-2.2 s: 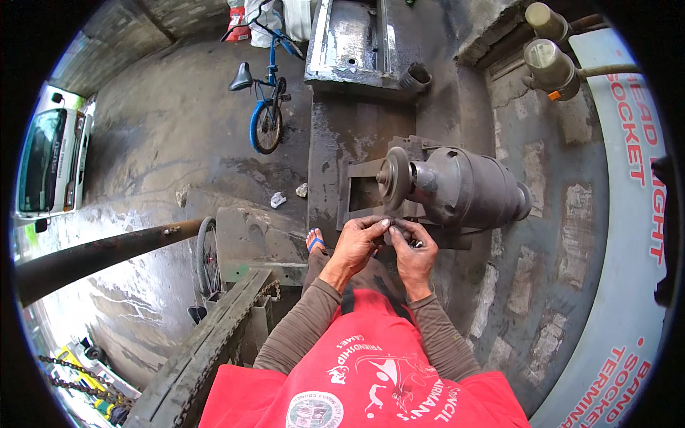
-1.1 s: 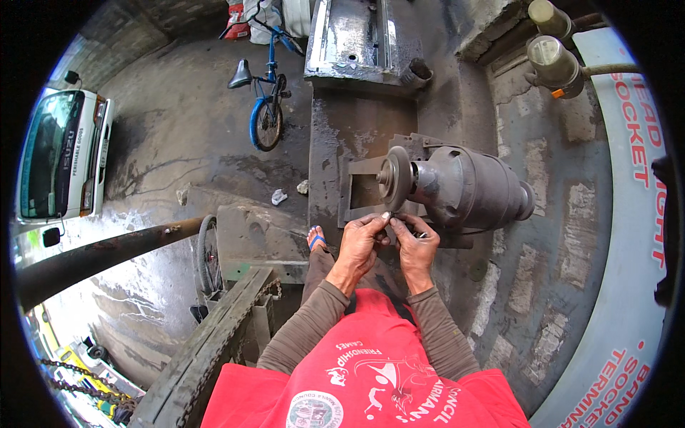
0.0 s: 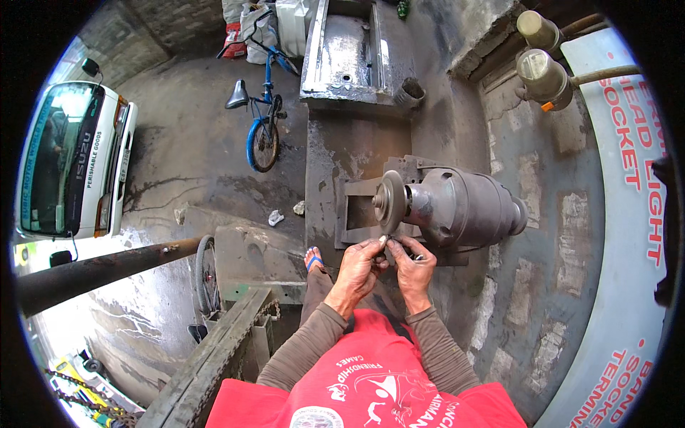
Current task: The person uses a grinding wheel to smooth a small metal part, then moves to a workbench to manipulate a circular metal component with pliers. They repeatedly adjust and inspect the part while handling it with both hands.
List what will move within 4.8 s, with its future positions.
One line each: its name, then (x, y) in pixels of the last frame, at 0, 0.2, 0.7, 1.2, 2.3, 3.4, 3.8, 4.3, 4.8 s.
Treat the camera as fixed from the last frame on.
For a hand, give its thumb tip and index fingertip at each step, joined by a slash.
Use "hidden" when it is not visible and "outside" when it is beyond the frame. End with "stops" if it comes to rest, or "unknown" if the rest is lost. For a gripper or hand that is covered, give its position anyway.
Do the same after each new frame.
right hand: (392, 244)/(394, 240) (390, 247)/(391, 244) (389, 238)/(392, 234) (390, 244)/(392, 242) (391, 248)/(391, 245) (387, 243)/(389, 237) (387, 236)/(389, 231) (389, 237)/(390, 233) (393, 258)/(394, 249)

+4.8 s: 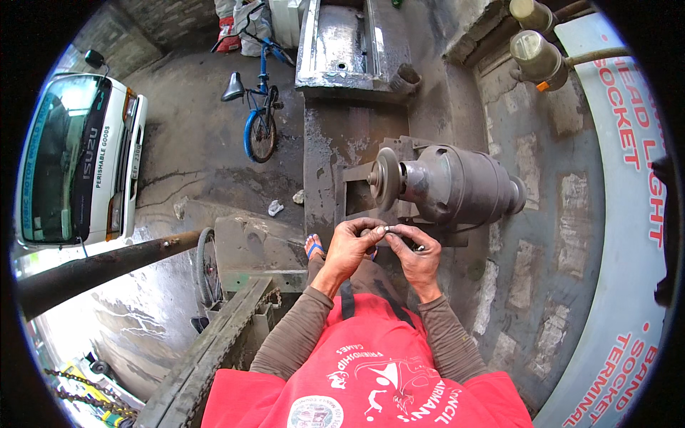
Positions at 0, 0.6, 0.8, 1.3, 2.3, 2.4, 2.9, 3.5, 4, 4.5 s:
small metal part: (386, 229) (383, 221) (380, 214) (385, 220) (388, 224) (388, 223) (387, 215) (383, 215) (388, 214) (380, 219)
left hand: (383, 229)/(385, 229) (375, 219)/(381, 225) (373, 212)/(376, 219) (378, 216)/(380, 225) (378, 219)/(379, 226) (378, 220)/(378, 226) (379, 213)/(380, 216) (377, 212)/(378, 219) (379, 211)/(383, 220) (373, 217)/(373, 223)
right hand: (391, 237)/(391, 228) (385, 227)/(387, 220) (384, 218)/(386, 215) (390, 224)/(390, 221) (389, 229)/(389, 223) (386, 228)/(388, 223) (387, 216)/(393, 213) (386, 217)/(390, 216) (387, 218)/(394, 217) (382, 225)/(385, 221)

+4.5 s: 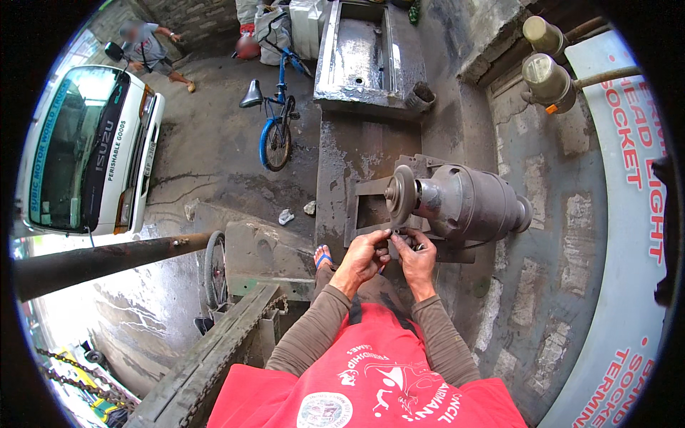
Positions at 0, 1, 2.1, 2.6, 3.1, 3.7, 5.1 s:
small metal part: (393, 232) (432, 272) (399, 266) (393, 237) (391, 227) (395, 232) (395, 233)
left hand: (386, 230)/(386, 235) (387, 262)/(396, 256) (394, 268)/(397, 262) (390, 238)/(385, 236) (389, 227)/(385, 225) (389, 233)/(388, 228) (392, 234)/(392, 230)
right hand: (394, 238)/(397, 234) (439, 265)/(431, 263) (404, 270)/(406, 261) (398, 240)/(393, 238) (398, 228)/(397, 238) (405, 230)/(405, 240) (401, 238)/(403, 235)

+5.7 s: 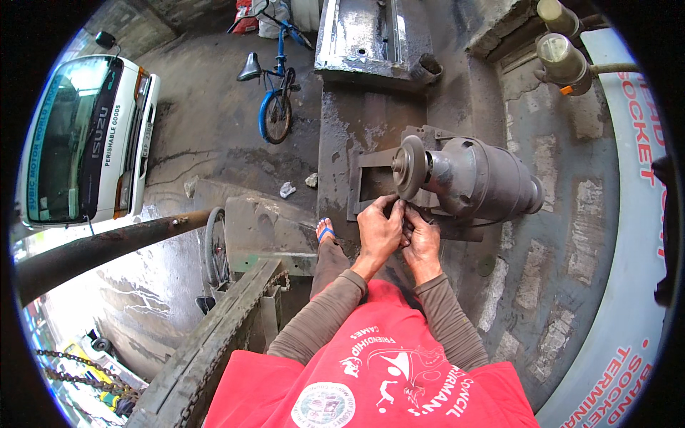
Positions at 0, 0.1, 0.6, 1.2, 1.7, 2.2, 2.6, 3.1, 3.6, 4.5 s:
small metal part: (404, 202) (401, 201) (394, 198) (395, 198) (395, 202) (395, 202) (398, 202) (402, 218) (400, 202) hidden
left hand: (401, 201)/(396, 199) (399, 200)/(395, 197) (389, 198)/(391, 194) (389, 196)/(389, 192) (389, 199)/(391, 196) (387, 202)/(394, 203) (393, 201)/(399, 202) (398, 217)/(397, 217) (392, 200)/(397, 205) (378, 256)/(386, 260)
right hand: (407, 206)/(406, 209) (407, 204)/(405, 209) (401, 204)/(404, 208) (400, 203)/(402, 204) (401, 206)/(403, 205) (402, 204)/(400, 203) (404, 203)/(403, 203) (407, 222)/(406, 217) (406, 205)/(402, 203) (442, 205)/(438, 200)

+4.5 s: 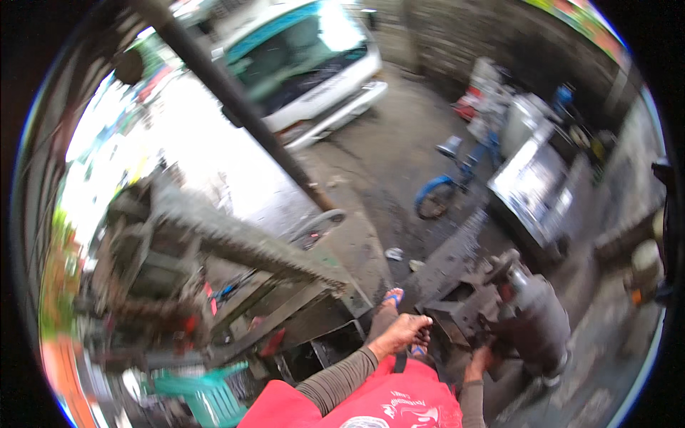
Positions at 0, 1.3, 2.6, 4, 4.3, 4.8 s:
small metal part: hidden hidden (360, 337) (310, 238) (327, 211) (318, 168)
left hand: (429, 318)/(429, 328) outside (354, 319)/(373, 302) (312, 225)/(310, 242) (328, 196)/(326, 211) (322, 161)/(319, 169)
right hand: (493, 334)/(492, 332) (326, 404)/(329, 407) (344, 334)/(348, 329) (429, 231)/(470, 198) (423, 130)/(495, 109) (388, 82)/(424, 69)

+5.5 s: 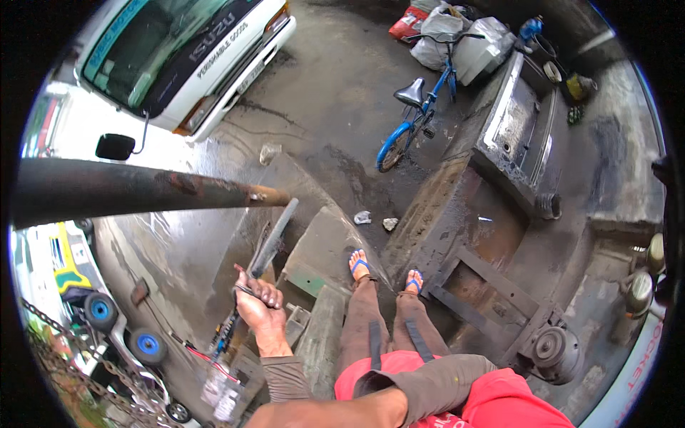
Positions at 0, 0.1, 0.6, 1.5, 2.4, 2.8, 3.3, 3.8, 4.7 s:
small metal part: (249, 292) (249, 293) (263, 283) (345, 331) outside outside outside outside hidden
left hand: (236, 275)/(253, 297) (235, 275)/(251, 296) (251, 264)/(266, 285) (327, 310)/(344, 335) outside outside outside outside outside

